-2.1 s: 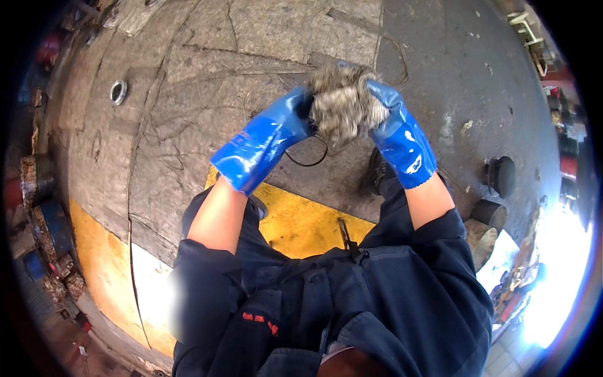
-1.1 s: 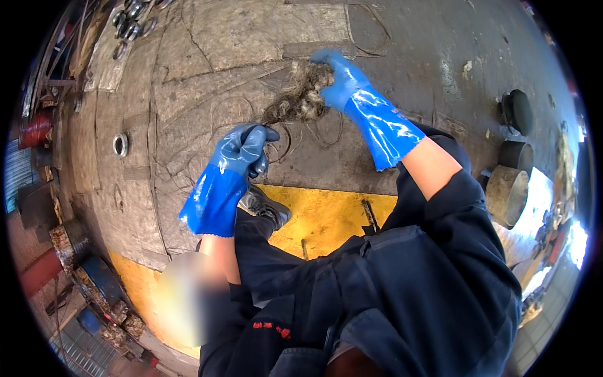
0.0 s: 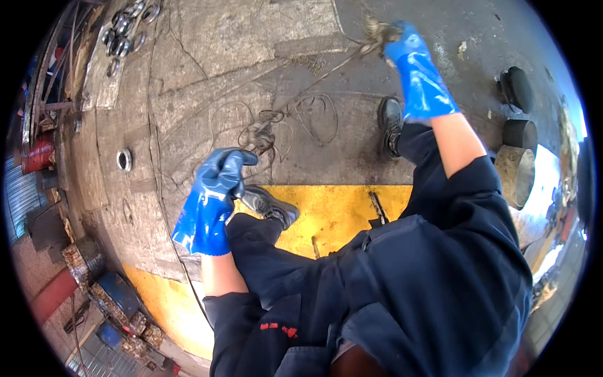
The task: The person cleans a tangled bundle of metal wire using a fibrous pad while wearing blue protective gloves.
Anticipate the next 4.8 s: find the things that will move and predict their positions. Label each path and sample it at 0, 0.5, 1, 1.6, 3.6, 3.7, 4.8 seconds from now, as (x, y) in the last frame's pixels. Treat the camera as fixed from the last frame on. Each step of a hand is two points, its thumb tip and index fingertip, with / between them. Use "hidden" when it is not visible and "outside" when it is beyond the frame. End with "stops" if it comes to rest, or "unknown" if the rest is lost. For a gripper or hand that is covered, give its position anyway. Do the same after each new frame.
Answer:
dirty fibrous pad: (381, 36) (317, 84) (290, 131) (299, 78) (296, 70) (301, 68) (340, 39)
tangled metal wire bundle: (260, 139) (233, 134) (265, 136) (258, 136) (256, 150) (258, 149) (247, 78)
left hand: (235, 155)/(243, 158) (210, 144)/(220, 140) (266, 136)/(264, 142) (243, 128)/(246, 129) (230, 203)/(241, 205) (224, 208)/(233, 206) (124, 168)/(122, 161)
right hand: (391, 41)/(398, 25) (332, 74)/(324, 50) (266, 126)/(273, 95) (295, 101)/(296, 72) (298, 79)/(293, 63) (303, 75)/(299, 60) (335, 47)/(338, 30)

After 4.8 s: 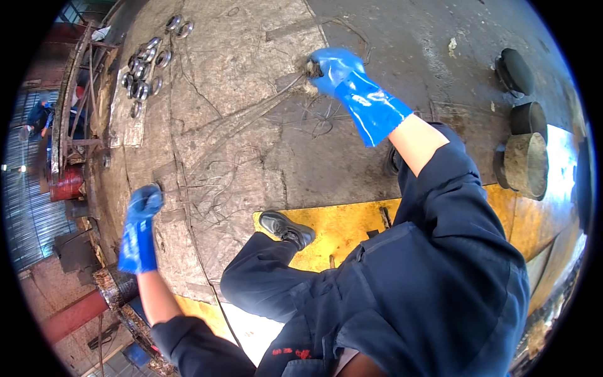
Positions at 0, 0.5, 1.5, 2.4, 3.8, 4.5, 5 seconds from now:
dirty fibrous pad: (310, 74) (282, 115) (268, 122) (270, 138) (305, 115) (283, 145) (279, 147)
tangled metal wire bundle: (240, 123) (267, 150) (262, 154) (265, 162) (232, 181) (259, 180) (265, 173)
left hand: (152, 201)/(150, 196) (254, 165)/(250, 160) (250, 162)/(264, 174) (255, 164)/(269, 167) (215, 178)/(225, 169) (229, 186)/(246, 176) (265, 185)/(272, 181)
right hand: (307, 82)/(308, 66) (292, 118)/(292, 106) (277, 130)/(273, 119) (271, 151)/(265, 122) (322, 126)/(309, 92) (286, 126)/(281, 131) (284, 127)/(270, 133)

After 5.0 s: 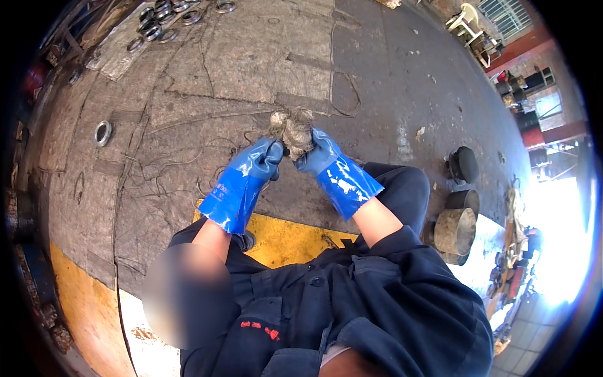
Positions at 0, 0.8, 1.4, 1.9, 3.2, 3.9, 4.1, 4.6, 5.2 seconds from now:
dirty fibrous pad: (293, 133) (292, 155) (313, 104) (294, 124) (338, 129) (331, 130) (326, 129) (301, 137) (299, 147)
tangled metal wire bundle: (275, 146) (288, 165) (312, 149) (272, 131) (243, 126) (243, 105) (258, 131) (299, 157) (293, 159)
left hand: (281, 151)/(280, 154) (296, 176)/(290, 175) (309, 169)/(300, 169) (260, 115)/(277, 124) (185, 124)/(192, 126) (195, 64)/(194, 61) (257, 103)/(253, 98) (321, 168)/(314, 164) (310, 159)/(297, 170)
right hand: (310, 118)/(291, 118) (289, 142)/(283, 145) (320, 89)/(314, 80) (304, 147)/(305, 110) (336, 125)/(337, 116) (331, 132)/(324, 123) (325, 123)/(319, 119) (307, 141)/(301, 128) (310, 160)/(298, 136)

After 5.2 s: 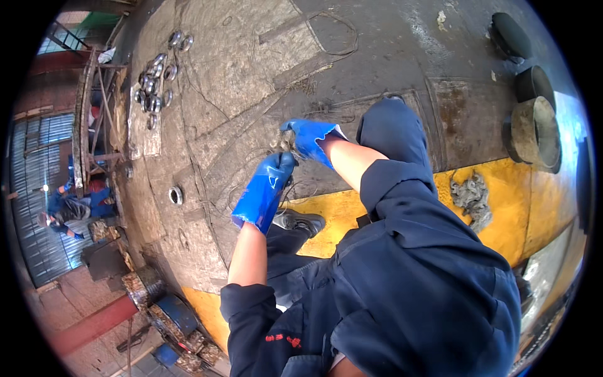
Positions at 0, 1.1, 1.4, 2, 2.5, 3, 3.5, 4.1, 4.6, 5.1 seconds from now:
dirty fibrous pad: (287, 142) (278, 96) (267, 80) (269, 55) (298, 32) (384, 28) (265, 62) (231, 155) (253, 139) (259, 133)
tangled metal wire bundle: (283, 160) (219, 164) (200, 164) (181, 161) (185, 160) (213, 142) (232, 132) (248, 167) (265, 160) (253, 159)
left hand: (290, 157)/(292, 167) (168, 246)/(169, 245) (148, 259)/(148, 259) (129, 276)/(132, 276) (133, 280)/(135, 278) (132, 256)/(132, 252) (160, 150)/(158, 144) (264, 163)/(252, 149) (266, 152)/(254, 142) (248, 154)/(252, 150)
right hand: (303, 148)/(283, 131) (285, 99)/(273, 87) (274, 74)/(267, 66) (283, 57)/(269, 42) (313, 28)/(300, 15) (384, 13)/(380, 13) (252, 75)/(257, 51) (219, 162)/(223, 143) (250, 159)/(264, 127) (255, 136)/(260, 114)

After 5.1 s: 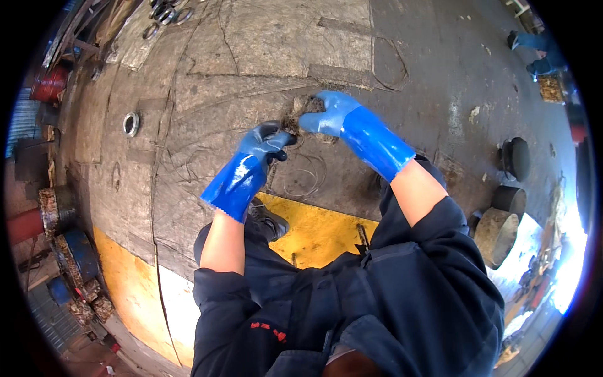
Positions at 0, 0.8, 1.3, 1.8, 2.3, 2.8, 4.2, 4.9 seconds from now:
dirty fibrous pad: (308, 117) (386, 57) (309, 122) (312, 135) (331, 109) (352, 94) (351, 86) (338, 108)
tangled metal wire bundle: (283, 139) (251, 162) (280, 136) (297, 152) (320, 160) (329, 145) (314, 128) (256, 126)
left hand: (286, 133)/(282, 128) (246, 132)/(253, 132) (275, 137)/(277, 128) (303, 159)/(300, 156) (309, 198)/(316, 191) (302, 182)/(302, 165) (302, 158)/(294, 144) (229, 129)/(239, 123)
right hand: (307, 119)/(317, 98) (392, 52)/(385, 48) (304, 99)/(295, 102) (309, 131)/(297, 126) (333, 103)/(322, 104) (364, 85)/(353, 84) (360, 69)/(352, 63) (342, 100)/(341, 87)

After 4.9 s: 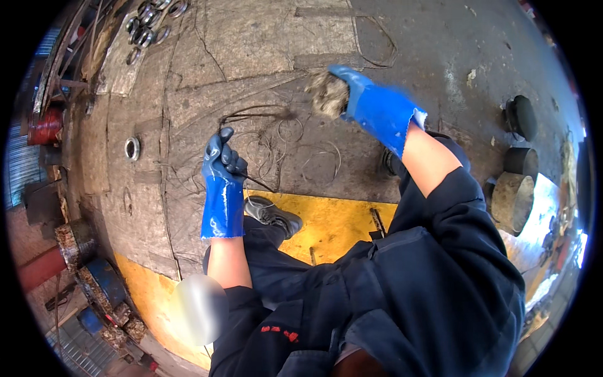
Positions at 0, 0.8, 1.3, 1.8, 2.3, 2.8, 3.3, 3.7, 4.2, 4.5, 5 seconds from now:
dirty fibrous pad: (328, 94) (289, 118) (302, 101) (339, 79) (332, 91) (328, 91) (325, 99) (283, 130) (317, 106) (323, 95) (374, 76)
tangled metal wire bundle: (247, 127) (284, 137) (290, 128) (307, 137) (301, 111) (300, 107) (263, 102) (275, 132) (290, 116) (297, 129) (269, 139)
left hand: (220, 136)/(229, 128) (272, 134)/(282, 139) (279, 134)/(292, 144) (288, 170)/(301, 181) (290, 141)/(276, 127) (291, 134)/(289, 121) (252, 122)/(255, 120) (272, 138)/(275, 125) (290, 140)/(291, 138) (289, 149)/(288, 146) (244, 149)/(249, 150)
right hand: (330, 85)/(327, 73) (271, 99)/(266, 104) (292, 73)/(292, 84) (333, 50)/(332, 58) (330, 78)/(329, 69) (324, 66)/(322, 68) (315, 85)/(310, 83) (270, 120)/(265, 120) (306, 93)/(301, 95) (311, 99)/(323, 83) (361, 64)/(356, 70)

